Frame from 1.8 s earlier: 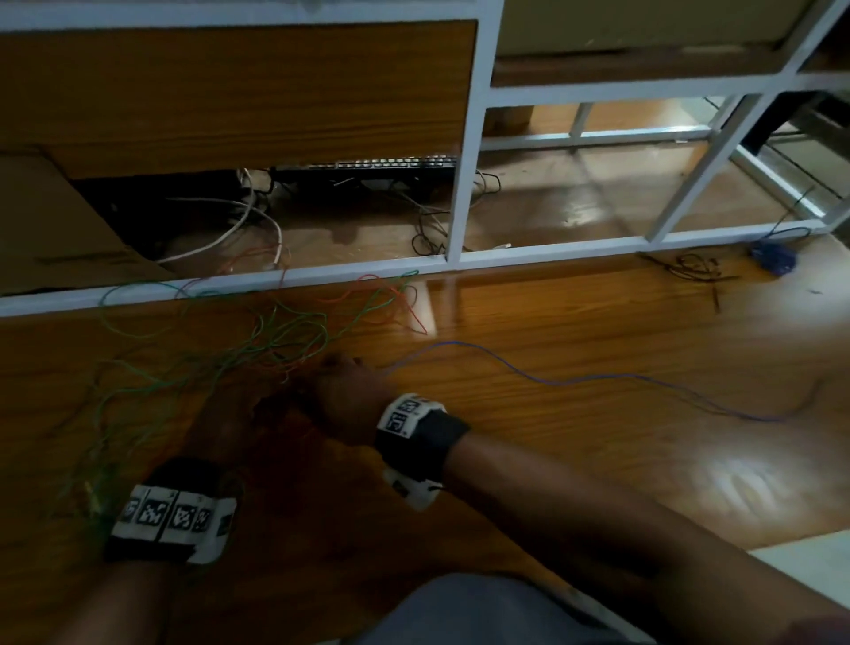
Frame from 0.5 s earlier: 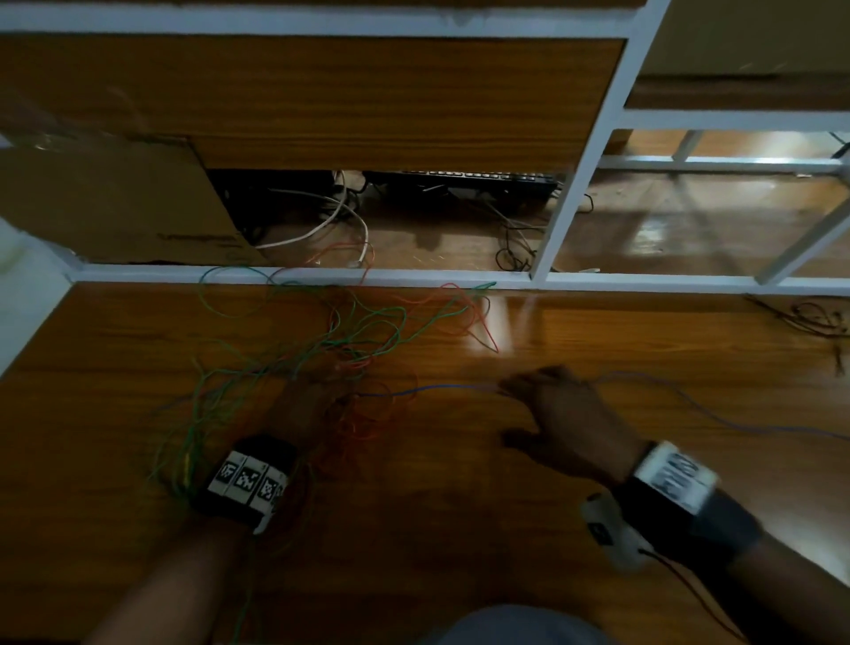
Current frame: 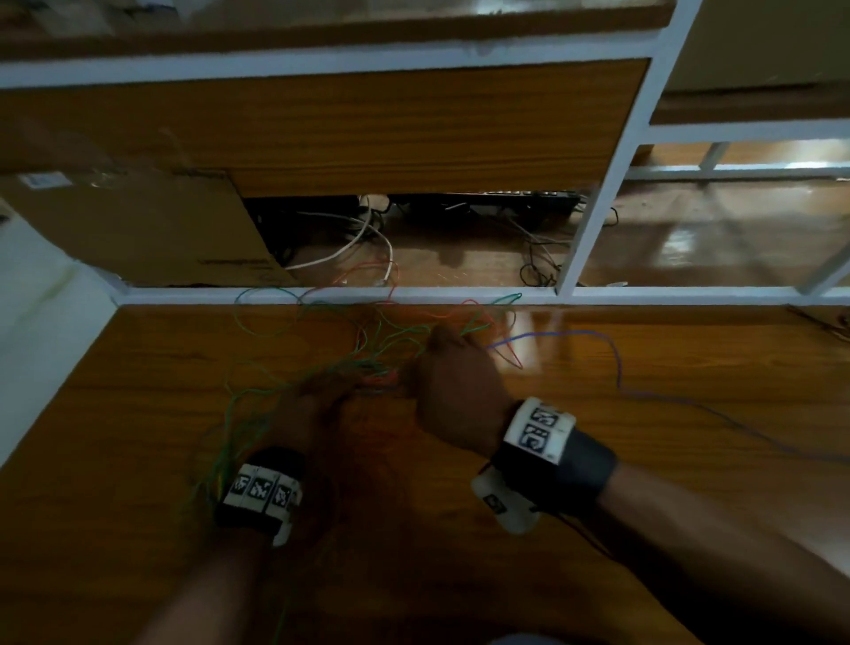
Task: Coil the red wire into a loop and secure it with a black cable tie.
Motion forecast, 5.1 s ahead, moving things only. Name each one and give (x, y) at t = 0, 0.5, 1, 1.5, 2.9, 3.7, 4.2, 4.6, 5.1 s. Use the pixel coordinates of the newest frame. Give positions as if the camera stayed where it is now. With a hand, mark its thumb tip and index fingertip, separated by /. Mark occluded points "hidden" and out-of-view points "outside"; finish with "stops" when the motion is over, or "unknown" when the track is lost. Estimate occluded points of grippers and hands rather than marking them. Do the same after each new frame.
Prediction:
long blue wire: (545, 335) (539, 431) (686, 414) (463, 380) (493, 351) (541, 313) (569, 347) (615, 391) (470, 355)
left hand: (356, 401)/(371, 388) (337, 407)/(337, 401) (357, 405)/(355, 389) (325, 394)/(330, 384) (359, 387)/(368, 377) (431, 387)/(443, 355) (397, 379)/(400, 379) (421, 396)/(429, 400) (384, 418)/(386, 403)
right hand: (418, 404)/(421, 407) (568, 435)/(555, 447) (382, 404)/(395, 413) (462, 384)/(463, 392) (515, 343)/(505, 357) (563, 300)/(552, 311) (655, 326)/(641, 331) (445, 417)/(439, 400) (488, 343)/(482, 355)

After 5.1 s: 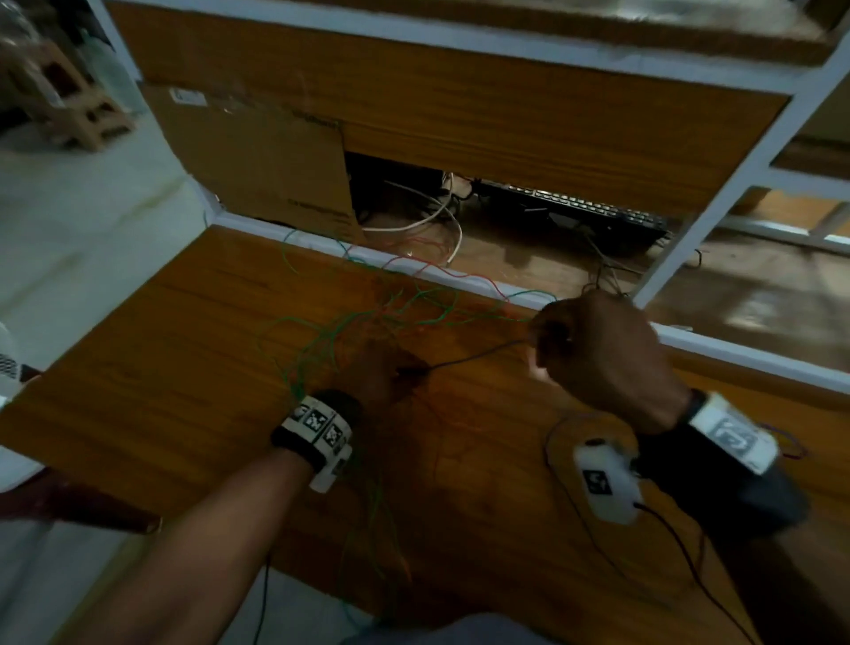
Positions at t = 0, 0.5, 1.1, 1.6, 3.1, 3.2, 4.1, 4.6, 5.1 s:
long blue wire: (518, 344) (456, 374) (479, 324) (518, 296) outside outside outside outside outside
left hand: (419, 382)/(424, 370) (422, 369)/(423, 371) (392, 354)/(387, 352) (430, 343)/(421, 318) outside outside outside outside outside
right hand: (542, 333)/(532, 345) (467, 391)/(485, 355) (506, 326)/(486, 333) (557, 298)/(544, 318) outside outside outside outside outside

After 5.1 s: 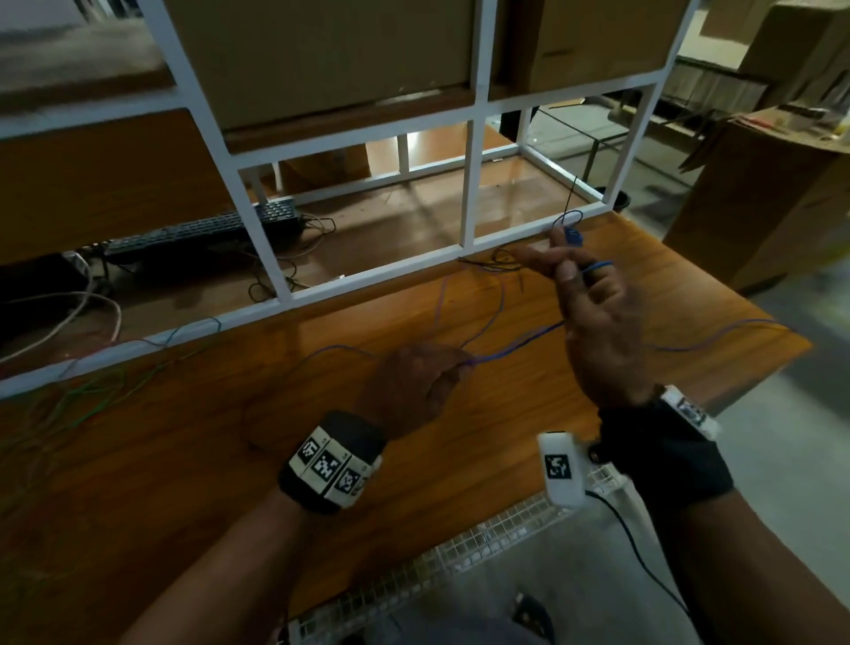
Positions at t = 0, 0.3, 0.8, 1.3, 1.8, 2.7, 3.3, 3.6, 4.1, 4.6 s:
long blue wire: (518, 344) (482, 362) (506, 346) (510, 345) (495, 401) (459, 416) (510, 293) (454, 354) (427, 384) (458, 306)
left hand: (464, 368)/(474, 358) (457, 336)/(455, 333) (482, 322)/(497, 329) (463, 356)/(466, 349) (472, 387)/(483, 394) (439, 345)/(440, 340) (432, 374)/(437, 378) (403, 359)/(414, 353) (410, 337)/(419, 329) (393, 365)/(399, 366)
right hand: (561, 270)/(535, 264) (491, 376)/(481, 397) (504, 303)/(481, 293) (507, 358)/(499, 382) (487, 358)/(459, 356) (451, 393)/(431, 428) (484, 296)/(470, 288) (440, 369)/(440, 383) (413, 391)/(397, 398) (443, 323)/(445, 342)

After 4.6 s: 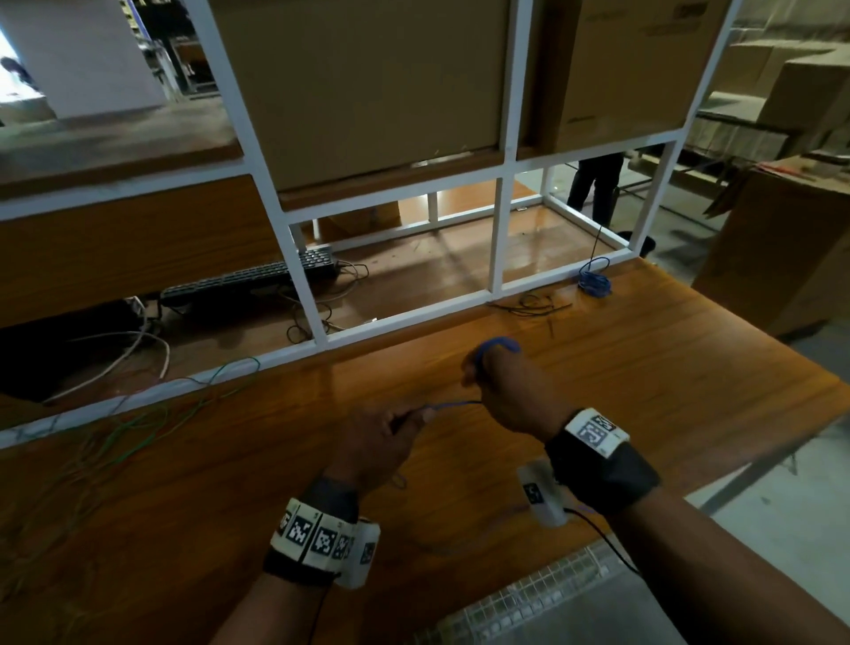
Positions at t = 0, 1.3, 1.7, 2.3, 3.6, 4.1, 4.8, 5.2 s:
long blue wire: (494, 352) (530, 332) (476, 431) (560, 267) (461, 436) (568, 290) (454, 465) (464, 371)
left hand: (431, 410)/(437, 410) (437, 375)/(444, 376) (438, 342)/(442, 349) (478, 383)/(493, 387) (429, 350)/(433, 349) (449, 430)/(439, 459) (399, 364)/(400, 356) (436, 409)/(449, 402)
right hand: (479, 368)/(480, 387) (514, 353)/(496, 351) (464, 420)/(451, 454) (515, 278)/(506, 255) (454, 438)/(439, 449) (532, 284)/(510, 285) (444, 451)/(420, 479) (482, 325)/(456, 326)

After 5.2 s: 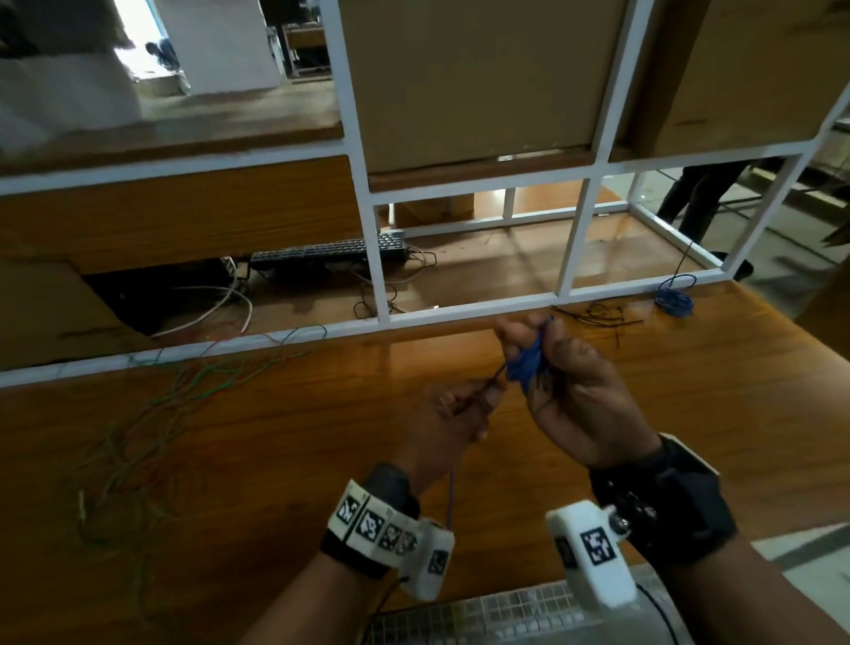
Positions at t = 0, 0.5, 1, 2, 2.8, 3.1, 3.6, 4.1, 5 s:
long blue wire: (526, 363) (562, 379) (486, 479) (486, 443) (539, 330) (479, 402) (437, 442) (539, 334) (509, 395)
left hand: (492, 396)/(505, 393) (405, 409)/(414, 415) (428, 349)/(433, 343) (426, 401)/(430, 394) (463, 422)/(475, 429) (420, 415)/(428, 414) (416, 385)/(428, 374) (453, 432)/(463, 436) (462, 408)/(491, 421)
right hand: (553, 319)/(527, 317) (547, 406)/(541, 414) (483, 494)/(466, 508) (469, 432)/(468, 479) (547, 303)/(518, 299) (454, 421)/(458, 439) (435, 424)/(416, 420) (506, 330)/(497, 351) (530, 339)/(528, 397)

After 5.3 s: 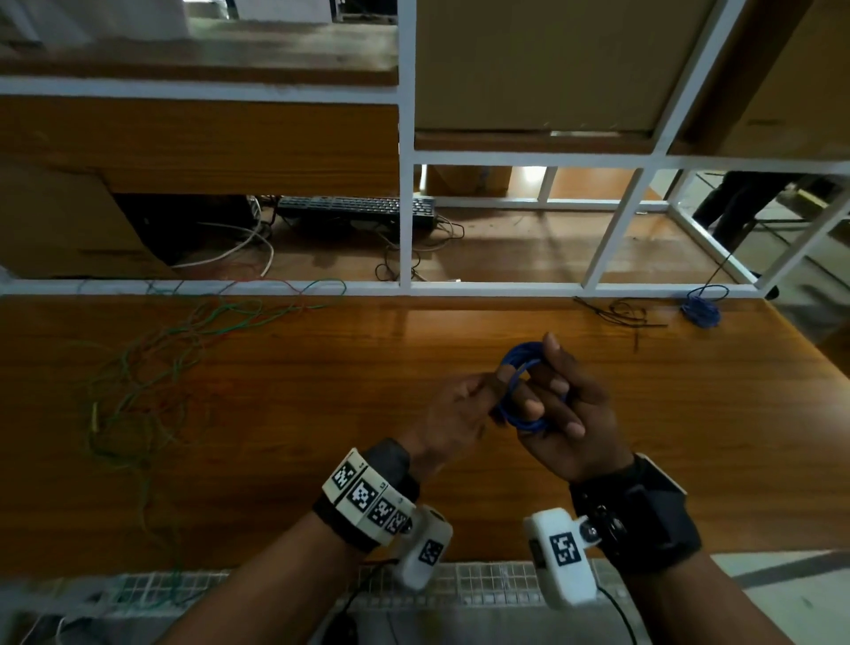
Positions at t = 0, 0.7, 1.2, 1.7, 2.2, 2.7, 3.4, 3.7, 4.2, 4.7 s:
long blue wire: (531, 387) (523, 395) (526, 412) (520, 412) (503, 411) (513, 412) (487, 385) (530, 343) (564, 306) (566, 314)
left hand: (506, 366)/(527, 404) (467, 329)/(505, 366) (512, 368)/(512, 398) (530, 403)/(524, 401) (512, 402)/(505, 409) (514, 407)/(504, 354) (482, 376)/(491, 367) (524, 331)/(526, 327) (561, 298)/(555, 296) (562, 307)/(553, 302)
right hand: (545, 339)/(558, 396) (557, 357)/(568, 413) (552, 367)/(569, 432) (541, 367)/(540, 427) (522, 387)/(535, 366) (533, 397)/(525, 382) (515, 369)/(513, 355) (563, 325)/(557, 322) (644, 305)/(647, 310) (643, 300)/(650, 305)

